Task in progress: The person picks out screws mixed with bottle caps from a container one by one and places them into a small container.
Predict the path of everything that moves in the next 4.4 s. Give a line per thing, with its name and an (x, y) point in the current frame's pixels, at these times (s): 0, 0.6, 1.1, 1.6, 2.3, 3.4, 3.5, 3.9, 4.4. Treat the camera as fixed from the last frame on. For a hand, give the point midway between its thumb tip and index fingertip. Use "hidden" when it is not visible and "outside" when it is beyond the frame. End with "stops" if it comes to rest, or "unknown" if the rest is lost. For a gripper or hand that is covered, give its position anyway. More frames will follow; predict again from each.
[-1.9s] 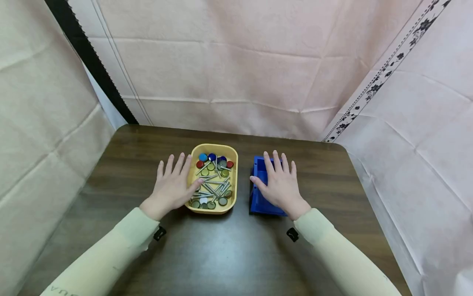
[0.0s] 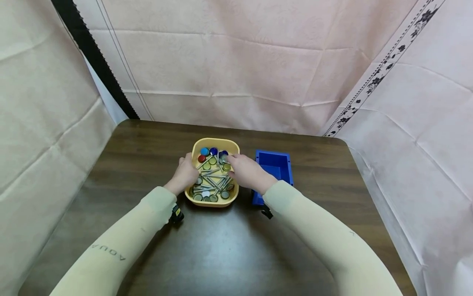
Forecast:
right hand: (224, 169) (215, 182) (215, 185) (215, 184) (214, 182) (217, 178) (219, 176) (230, 167) (255, 154)

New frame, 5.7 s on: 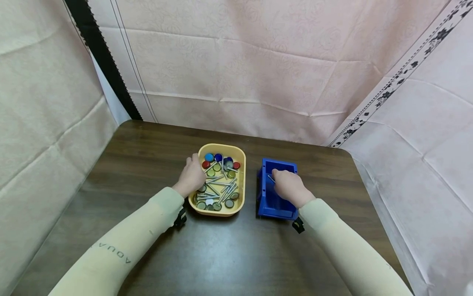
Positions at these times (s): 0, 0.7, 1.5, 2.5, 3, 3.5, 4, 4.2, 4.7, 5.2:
silver screw: (271, 178) (271, 176) (267, 191) stops
right hand: (274, 183) (272, 181) (274, 175) (232, 162) (226, 166) (224, 169) (224, 171) (224, 170) (225, 168) (223, 165)

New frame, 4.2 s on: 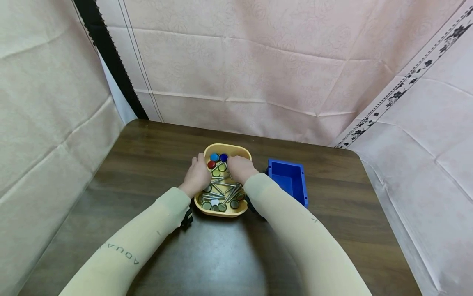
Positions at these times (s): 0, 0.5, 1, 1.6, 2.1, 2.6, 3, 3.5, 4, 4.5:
silver screw: hidden hidden hidden hidden hidden (278, 163) (285, 172) (283, 178) (280, 184) (279, 191)
right hand: (230, 170) (230, 169) (229, 165) (237, 163) (253, 164) (275, 162) (282, 173) (280, 183) stops

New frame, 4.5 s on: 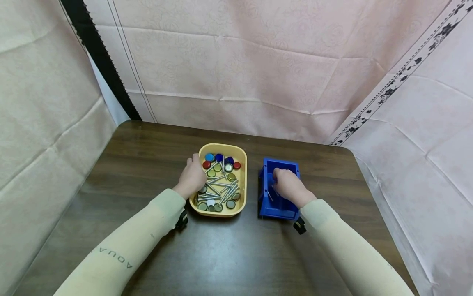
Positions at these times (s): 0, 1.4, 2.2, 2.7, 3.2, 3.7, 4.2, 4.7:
silver screw: (221, 185) (221, 185) hidden hidden hidden hidden (228, 167) (256, 161)
right hand: (272, 181) (227, 174) (215, 182) (215, 182) (216, 184) (223, 179) (232, 172) (257, 164)

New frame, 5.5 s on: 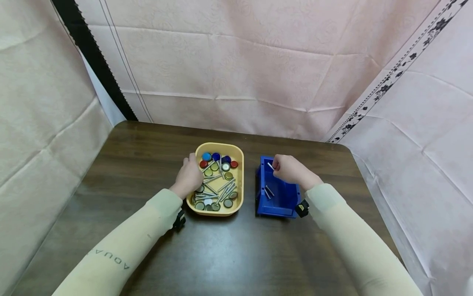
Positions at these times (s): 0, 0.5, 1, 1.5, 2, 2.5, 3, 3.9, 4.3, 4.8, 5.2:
silver screw: (271, 167) (269, 175) (268, 178) (268, 180) (268, 180) (269, 181) (270, 188) stops
right hand: (273, 170) (270, 178) (270, 182) (269, 183) (269, 183) (269, 183) (268, 178) (234, 153) (220, 157) (218, 160) (218, 162)

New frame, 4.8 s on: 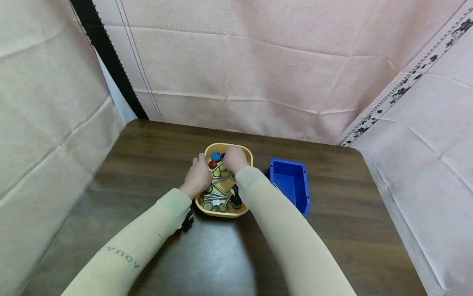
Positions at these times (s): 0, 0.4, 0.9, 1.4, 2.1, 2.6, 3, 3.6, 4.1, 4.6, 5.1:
silver screw: hidden hidden hidden hidden (226, 157) (228, 155) (230, 155) (240, 156) (253, 156) (269, 158) (283, 167)
right hand: (227, 161) (227, 163) (228, 163) (228, 167) (229, 169) (231, 164) (233, 164) (242, 163) (253, 160) (269, 163) (284, 171)

